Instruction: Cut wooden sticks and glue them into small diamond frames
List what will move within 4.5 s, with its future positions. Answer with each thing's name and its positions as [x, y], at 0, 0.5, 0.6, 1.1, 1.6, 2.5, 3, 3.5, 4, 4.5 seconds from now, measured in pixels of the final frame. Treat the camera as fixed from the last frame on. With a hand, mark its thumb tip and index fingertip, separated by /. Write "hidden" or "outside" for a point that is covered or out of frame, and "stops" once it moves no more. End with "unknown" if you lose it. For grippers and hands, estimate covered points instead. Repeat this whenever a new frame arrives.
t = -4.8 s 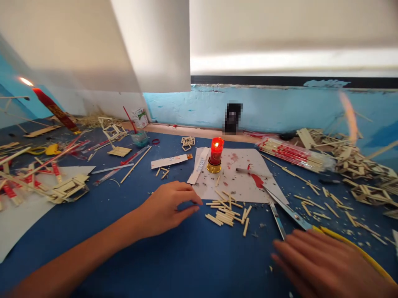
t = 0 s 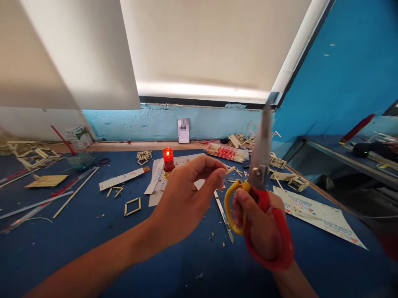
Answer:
red and yellow handled scissors: [257, 182] [268, 174] [270, 177] [267, 179] [239, 204] [239, 205] [238, 206] [237, 205] [235, 209] [235, 209]
short wooden stick: [225, 181] [230, 192] [231, 195] [237, 194] [228, 174] [227, 176] [229, 177] [231, 177] [226, 179] [230, 179]
left hand: [225, 170]/[226, 177] [228, 180]/[230, 191] [230, 182]/[231, 191] [244, 196]/[253, 198] [230, 178]/[235, 189] [220, 188]/[221, 182] [219, 197]/[218, 195] [227, 182]/[230, 183] [230, 187]/[234, 185] [232, 184]/[235, 184]
right hand: [237, 187]/[236, 211] [235, 189]/[240, 190] [234, 192]/[240, 192] [243, 189]/[239, 195] [234, 236]/[230, 203] [236, 220]/[226, 215] [237, 225]/[215, 221] [236, 217]/[221, 217] [230, 230]/[219, 216] [218, 214]/[212, 210]

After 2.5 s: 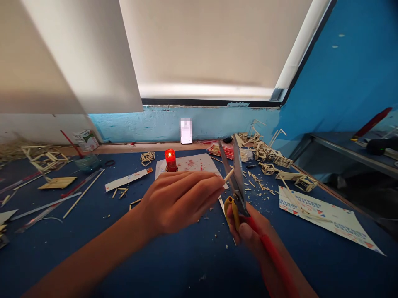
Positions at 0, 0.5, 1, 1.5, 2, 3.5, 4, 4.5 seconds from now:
red and yellow handled scissors: [241, 207] [240, 208] [239, 207] [237, 211] [237, 210] [234, 210] stops
left hand: [220, 190]/[220, 184] [219, 199]/[218, 197] [227, 184]/[230, 185] [230, 189]/[234, 187] [233, 186]/[235, 186] [234, 187]/[228, 189] [231, 186]/[228, 191] [231, 190]/[227, 195]
right hand: [237, 222]/[227, 216] [238, 227]/[217, 222] [237, 220]/[223, 218] [231, 233]/[221, 217] [220, 216]/[214, 211] [220, 227]/[215, 216] [223, 221]/[225, 230] [222, 225]/[218, 220]

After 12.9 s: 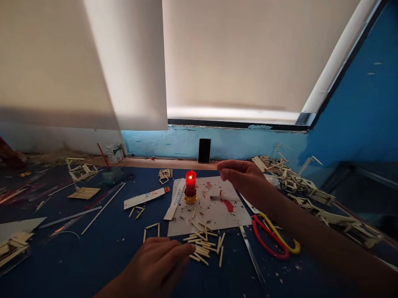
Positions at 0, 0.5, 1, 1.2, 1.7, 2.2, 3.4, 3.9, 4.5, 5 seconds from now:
short wooden stick: hidden hidden hidden hidden hidden hidden hidden hidden [229, 214] [261, 204]
left hand: [186, 252]/[197, 250] [188, 251]/[196, 246] [185, 250]/[195, 246] [185, 250]/[195, 246] [187, 253]/[197, 251] [187, 253]/[196, 250] [183, 238]/[189, 232] [183, 243]/[189, 239] [232, 216]/[233, 235] [268, 214]/[265, 205]
right hand: [219, 169]/[217, 167] [239, 206]/[242, 203] [233, 211]/[236, 207] [230, 212]/[227, 204] [226, 219]/[227, 217] [230, 221]/[223, 215] unknown

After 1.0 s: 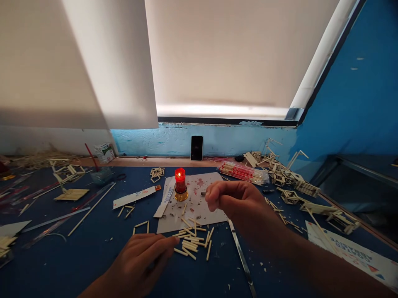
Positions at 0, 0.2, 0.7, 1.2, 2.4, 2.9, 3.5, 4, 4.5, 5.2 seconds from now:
red and yellow handled scissors: [242, 212] [242, 212] [242, 212] [242, 212] [242, 212] [242, 212] [248, 212] [251, 212] [257, 195] [244, 234]
short wooden stick: hidden hidden hidden hidden hidden hidden [210, 210] [235, 198] [222, 200] [226, 206]
left hand: [169, 247]/[178, 242] [168, 247]/[178, 242] [169, 250]/[179, 247] [169, 249]/[178, 246] [169, 235]/[174, 229] [170, 240]/[177, 236] [211, 211]/[213, 230] [240, 208]/[240, 199] [230, 216]/[227, 203] [237, 222]/[226, 218]
right hand: [210, 206]/[211, 202] [205, 207]/[203, 199] [203, 214]/[203, 213] [206, 216]/[199, 211] unknown

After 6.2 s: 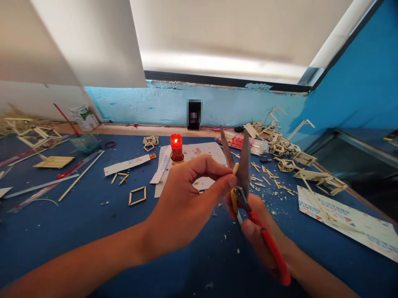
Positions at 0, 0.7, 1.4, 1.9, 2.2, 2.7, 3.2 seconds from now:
red and yellow handled scissors: hidden [240, 200] [237, 197] [244, 199] [262, 183] [293, 167] [289, 167]
short wooden stick: [234, 171] [235, 172] [233, 170] [239, 172] [243, 165] [244, 185] [240, 178]
left hand: [238, 178]/[233, 181] [237, 178]/[233, 186] [242, 175]/[233, 183] [246, 179]/[237, 187] [245, 170]/[238, 183] [244, 178]/[245, 191] [248, 178]/[251, 180]

